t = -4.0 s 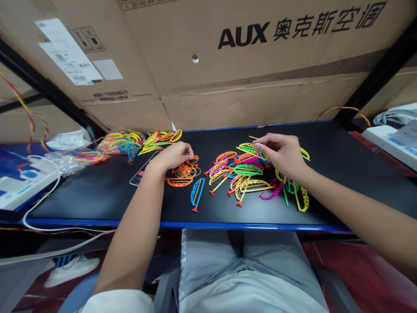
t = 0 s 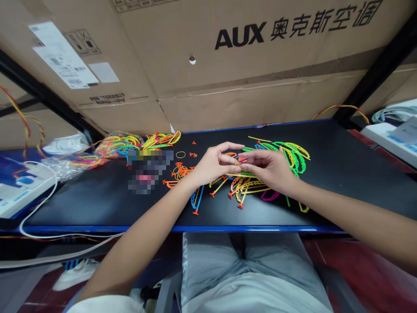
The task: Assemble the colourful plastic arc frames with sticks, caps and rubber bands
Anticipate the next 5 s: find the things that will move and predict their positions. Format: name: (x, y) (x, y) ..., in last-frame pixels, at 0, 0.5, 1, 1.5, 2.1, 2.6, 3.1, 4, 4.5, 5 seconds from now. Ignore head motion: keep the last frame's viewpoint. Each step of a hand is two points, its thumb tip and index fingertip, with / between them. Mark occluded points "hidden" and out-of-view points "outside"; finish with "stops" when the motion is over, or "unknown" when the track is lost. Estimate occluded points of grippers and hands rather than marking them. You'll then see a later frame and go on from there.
yellow plastic arc frame: (241, 174) (241, 176) (238, 155) (240, 157) (244, 151) (245, 147) stops
small orange cap: hidden hidden hidden hidden hidden hidden (176, 150) (226, 145) stops
left hand: (243, 171)/(244, 149) (243, 171)/(245, 154) (233, 156)/(226, 144) (234, 160)/(226, 148) (224, 143)/(216, 137) (180, 165)/(180, 162) (188, 156)/(186, 157) (228, 146)/(223, 147) (228, 146)/(223, 147) (231, 149)/(224, 146)
right hand: (241, 168)/(235, 159) (248, 165)/(241, 171) (255, 156)/(253, 159) (252, 160)/(249, 163) (250, 154)/(246, 154) (254, 149)/(249, 150) (253, 150)/(250, 151) (244, 160)/(246, 153) (245, 158)/(246, 153) (243, 158)/(250, 156)

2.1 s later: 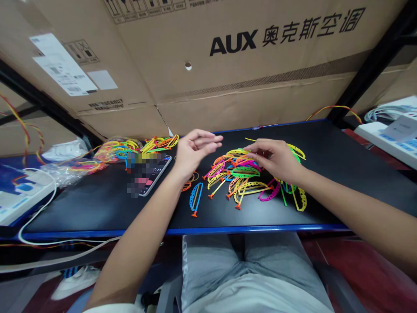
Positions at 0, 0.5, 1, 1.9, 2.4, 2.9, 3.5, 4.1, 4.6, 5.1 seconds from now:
yellow plastic arc frame: (238, 153) (240, 148) (239, 149) (236, 150) (236, 149) (236, 149) (235, 149) (236, 150) (250, 142) (248, 151)
thin rubber band: (178, 157) (178, 157) (178, 157) (178, 157) (178, 157) (178, 157) (178, 157) (178, 157) (188, 154) (197, 151)
small orange cap: hidden hidden (175, 153) (223, 147) (221, 146) (222, 146) (222, 146) (224, 149) (238, 141) hidden
left hand: (221, 145)/(213, 139) (179, 168)/(179, 165) (186, 159)/(184, 160) (224, 148)/(219, 149) (224, 148)/(220, 149) (227, 151)/(220, 148) (227, 149)/(220, 152) (229, 151)/(222, 156) (195, 143)/(193, 146) (178, 156)/(185, 148)
right hand: (246, 155)/(243, 155) (250, 151)/(246, 151) (249, 151)/(246, 152) (240, 162)/(242, 154) (241, 159)/(242, 154) (239, 159)/(247, 157) (241, 160)/(248, 159) (241, 161)/(249, 159) (252, 145)/(256, 142) (261, 140)/(259, 136)

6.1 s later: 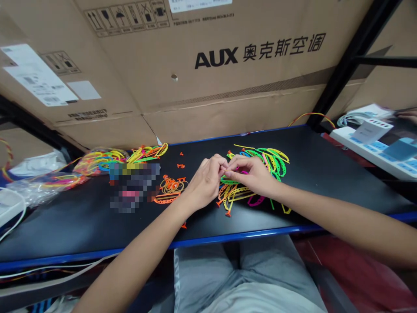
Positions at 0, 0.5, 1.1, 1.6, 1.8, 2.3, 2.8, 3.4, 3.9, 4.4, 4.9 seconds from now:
yellow plastic arc frame: (279, 154) (279, 154) (281, 154) (282, 155) (284, 155) (288, 151) (286, 157) stops
green plastic arc frame: hidden hidden (269, 157) (269, 157) (269, 157) (269, 157) (269, 155) (240, 149) (226, 167) (234, 177) (232, 178)
thin rubber band: (225, 169) (217, 159) hidden hidden hidden hidden hidden hidden hidden hidden hidden
left hand: (220, 170)/(226, 170) (199, 158)/(201, 151) (208, 163)/(210, 152) (209, 164)/(212, 153) (209, 164)/(211, 153) (208, 164)/(211, 154) (207, 164)/(210, 155) (219, 162)/(219, 162) (225, 165)/(225, 177) (232, 177)/(225, 190) (232, 177)/(226, 190)
right hand: (225, 174)/(227, 176) (250, 153)/(255, 170) (258, 154)/(258, 153) (269, 151)/(269, 151) (271, 153)/(271, 154) (269, 148)/(271, 149) (267, 155)/(268, 155) (243, 146)/(246, 149) (229, 167)/(233, 169) (227, 183)/(236, 177) (226, 183)/(234, 176)

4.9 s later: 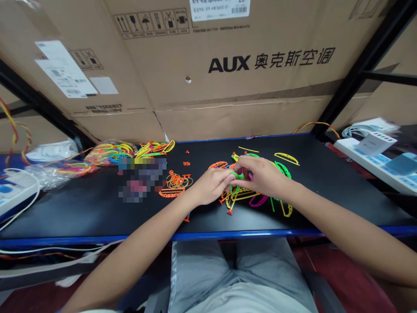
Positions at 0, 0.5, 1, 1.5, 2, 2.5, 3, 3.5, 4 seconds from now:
green plastic arc frame: (237, 177) (233, 171) (232, 171) (223, 164) (240, 157) (239, 159) (237, 177) stops
small orange cap: hidden hidden hidden hidden hidden (187, 164) (223, 173) stops
left hand: (236, 176)/(229, 189) (230, 162)/(230, 176) (229, 160)/(228, 175) (220, 154)/(221, 169) (195, 160)/(197, 162) (185, 164)/(186, 165) (225, 174)/(222, 175) stops
right hand: (230, 182)/(238, 176) (226, 188)/(230, 187) (225, 185)/(229, 188) (250, 142)/(254, 141) (237, 156)/(243, 167) (236, 159)/(242, 168) (232, 167)/(243, 176) stops

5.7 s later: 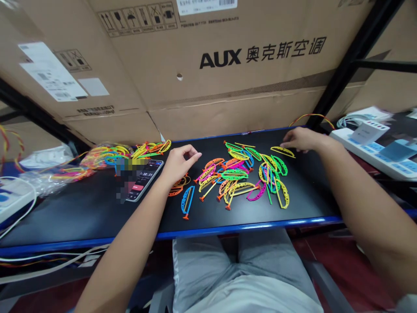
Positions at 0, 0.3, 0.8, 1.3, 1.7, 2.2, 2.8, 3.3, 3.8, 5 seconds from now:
yellow plastic arc frame: (283, 151) (282, 149) (245, 146) (240, 151) (242, 151) (242, 153) (243, 153) (245, 153) (245, 154) (217, 175)
thin rubber band: hidden hidden hidden hidden hidden (177, 171) (163, 147) (162, 145) (165, 143) hidden
left hand: (201, 155)/(196, 159) (187, 147)/(185, 154) (184, 159)/(183, 159) (183, 181)/(182, 179) (185, 178)/(185, 175) (185, 175)/(186, 170) (175, 148)/(173, 143) (172, 138)/(163, 140) (179, 146)/(170, 122) (224, 158)/(222, 149)

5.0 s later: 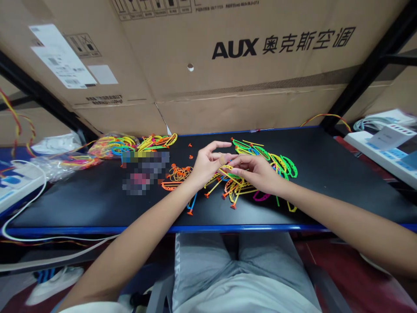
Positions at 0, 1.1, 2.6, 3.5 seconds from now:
yellow plastic arc frame: (231, 172) (234, 177) (232, 159) (232, 158)
left hand: (233, 155)/(230, 145) (236, 175)/(237, 151) (227, 157)/(221, 134) (227, 154)/(218, 132)
right hand: (228, 172)/(227, 172) (228, 174)/(229, 175) (244, 161)/(245, 165) (244, 163)/(245, 167)

